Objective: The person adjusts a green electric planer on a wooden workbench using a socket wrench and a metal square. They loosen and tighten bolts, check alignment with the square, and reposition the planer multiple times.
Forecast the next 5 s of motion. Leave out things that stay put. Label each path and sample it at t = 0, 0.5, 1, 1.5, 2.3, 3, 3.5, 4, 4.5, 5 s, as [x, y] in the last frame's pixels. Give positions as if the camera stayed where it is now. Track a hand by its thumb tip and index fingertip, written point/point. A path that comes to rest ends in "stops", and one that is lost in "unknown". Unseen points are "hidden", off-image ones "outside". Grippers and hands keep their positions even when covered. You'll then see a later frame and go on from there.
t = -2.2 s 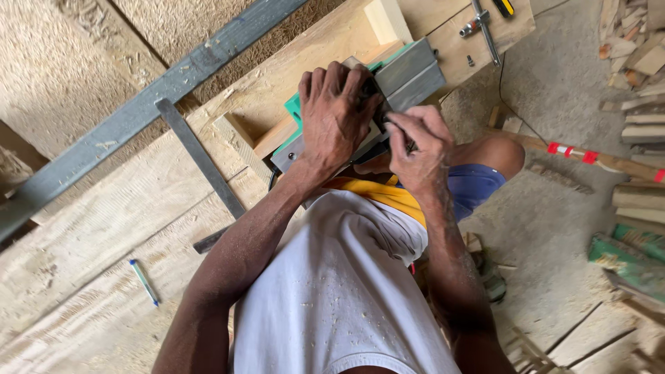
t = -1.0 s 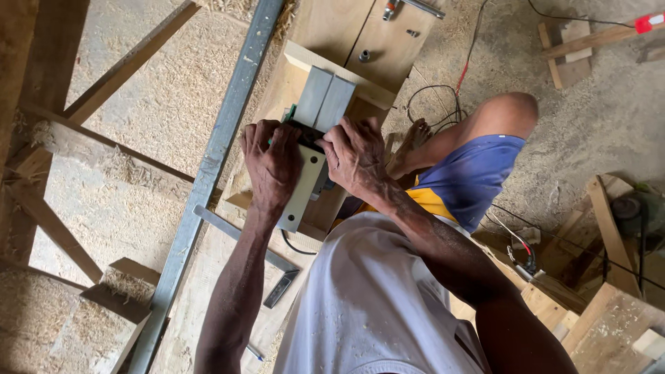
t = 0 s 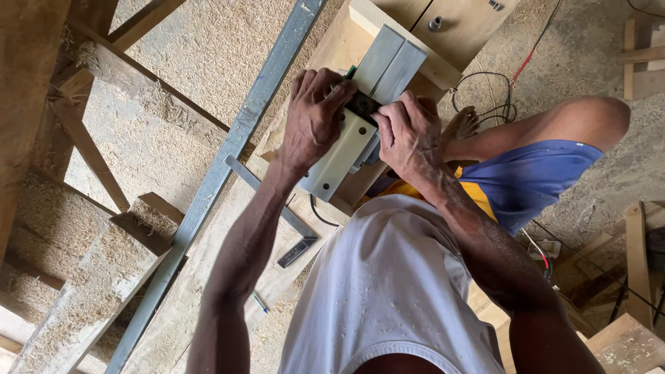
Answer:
green electric planer: [351, 123] [362, 122] [359, 113] [351, 113] [345, 119] [343, 146] [345, 138] [358, 137] [353, 139] [346, 142]
left hand: [345, 102]/[351, 88] [346, 106]/[358, 96] [382, 123]/[376, 111] [377, 137]/[378, 113] [341, 108]/[338, 101] [338, 121]/[338, 110] [339, 118]/[340, 109] [344, 110]/[354, 98] [340, 113]/[350, 101] [335, 117]/[346, 100]
right hand: [376, 116]/[385, 114] [421, 90]/[428, 90] outside [481, 31]/[479, 25] [361, 118]/[356, 114] [353, 125]/[352, 117] [353, 120]/[355, 115] [364, 118]/[366, 109] [366, 121]/[370, 113] [359, 123]/[358, 116]

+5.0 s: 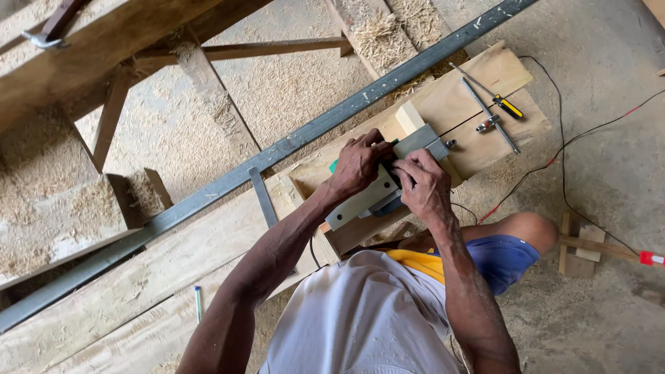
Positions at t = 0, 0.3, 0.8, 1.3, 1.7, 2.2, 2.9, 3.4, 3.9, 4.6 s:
left hand: [377, 162]/[391, 153] [376, 163]/[389, 152] [383, 160]/[388, 147] [378, 161]/[384, 151] [379, 158]/[390, 150] [381, 159]/[392, 150] [381, 157]/[393, 150] [391, 155]/[405, 151] [398, 154]/[405, 152] [397, 159]/[402, 153]
right hand: [397, 171]/[399, 165] [395, 171]/[398, 164] [390, 170]/[394, 169] [392, 163]/[394, 162] [396, 167]/[403, 162] [400, 168]/[406, 165] [397, 167]/[405, 165] [398, 179]/[402, 174] [398, 174]/[407, 175] [420, 180]/[417, 182]

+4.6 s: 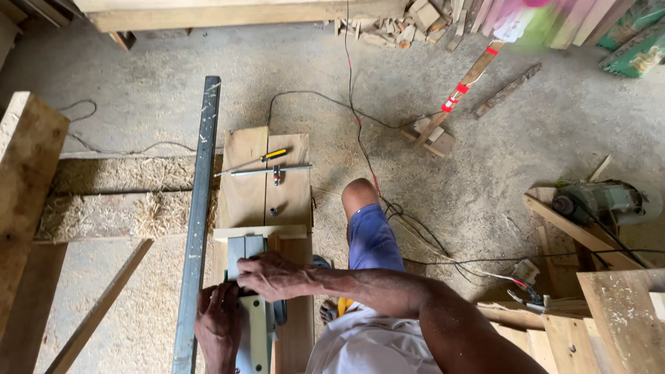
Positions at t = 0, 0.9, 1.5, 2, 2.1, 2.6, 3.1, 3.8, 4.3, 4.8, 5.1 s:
metal try square with black handle: outside outside outside outside outside outside outside outside outside [192, 366] [204, 355]
green electric planer: [255, 306] [254, 303] [251, 309] [241, 313] [241, 314] [239, 312] [235, 310] [231, 321] [235, 315] [244, 318] [249, 315]
left hand: [232, 292]/[230, 284] [233, 294]/[234, 282] [232, 294]/[234, 288] [224, 300]/[222, 299] [225, 297]/[222, 297] [228, 297]/[224, 291] [223, 295]/[221, 293] outside outside outside [217, 372]/[201, 365]
right hand: [271, 271]/[271, 276] [261, 285]/[261, 281] [256, 287]/[250, 282] [254, 288]/[250, 287] [252, 295]/[249, 294] [247, 296]/[250, 290] [243, 294]/[246, 289] [230, 301]/[227, 294] [229, 280]/[222, 279] [232, 299]/[230, 292] [237, 296]/[234, 291]

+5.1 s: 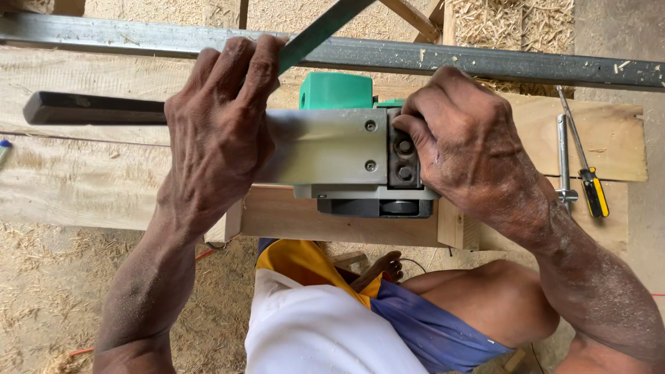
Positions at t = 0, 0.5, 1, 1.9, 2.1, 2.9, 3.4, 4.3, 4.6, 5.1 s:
metal try square with black handle: [296, 50] [309, 69] [313, 73] [319, 84] [321, 84] [341, 96] [355, 97] [367, 140] [366, 155] [320, 164]
green electric planer: [359, 148] [354, 156] [351, 156] [352, 165] [353, 166] [353, 167] [354, 164] [370, 166] stops
left hand: [260, 82]/[280, 40] [278, 105]/[288, 63] [276, 109]/[288, 67] [278, 111]/[291, 72] [280, 111]/[288, 74] [292, 123]/[304, 84] [295, 122]/[311, 82] [300, 132]/[329, 114] [328, 146]/[346, 126] [249, 160]/[233, 123]
right hand: [400, 122]/[414, 118] [392, 152]/[404, 141] [395, 154]/[407, 151] [392, 164]/[401, 152] [395, 167]/[404, 155] [391, 191]/[404, 189] [408, 188]/[413, 193] [449, 159]/[459, 146] [445, 145]/[445, 146] [458, 132]/[450, 135]

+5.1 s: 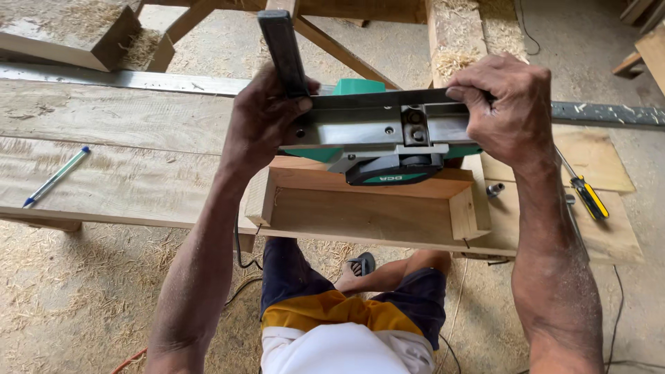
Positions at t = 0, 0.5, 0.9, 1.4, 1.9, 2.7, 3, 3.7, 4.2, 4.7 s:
metal try square with black handle: [359, 101] [377, 90] [372, 91] stops
left hand: [306, 101]/[299, 73] [324, 90]/[320, 76] stops
right hand: [455, 88]/[450, 90] [428, 175]/[443, 152] [413, 178]/[418, 158] [410, 177]/[404, 161] [410, 175]/[400, 160] [408, 177]/[409, 153] [409, 178]/[409, 154] [430, 152]/[427, 131] [481, 87]/[478, 83] [482, 82]/[479, 80]

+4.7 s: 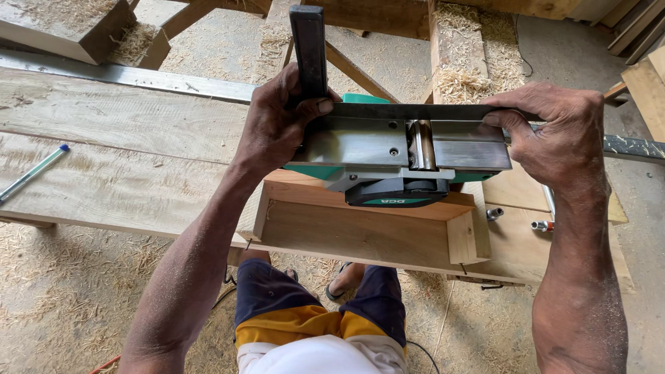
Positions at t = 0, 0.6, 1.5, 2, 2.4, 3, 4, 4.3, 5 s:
metal try square with black handle: [374, 110] [381, 148] [375, 152] [372, 152] [374, 151] stops
left hand: [328, 106]/[325, 94] [325, 146]/[323, 126] stops
right hand: [493, 109]/[490, 107] [500, 151]/[500, 139] [448, 187]/[455, 172] [475, 155]/[480, 147] [476, 152]/[482, 148] [481, 150]/[484, 149] [419, 204]/[426, 189] [416, 201]/[418, 184] [418, 199]/[417, 183]

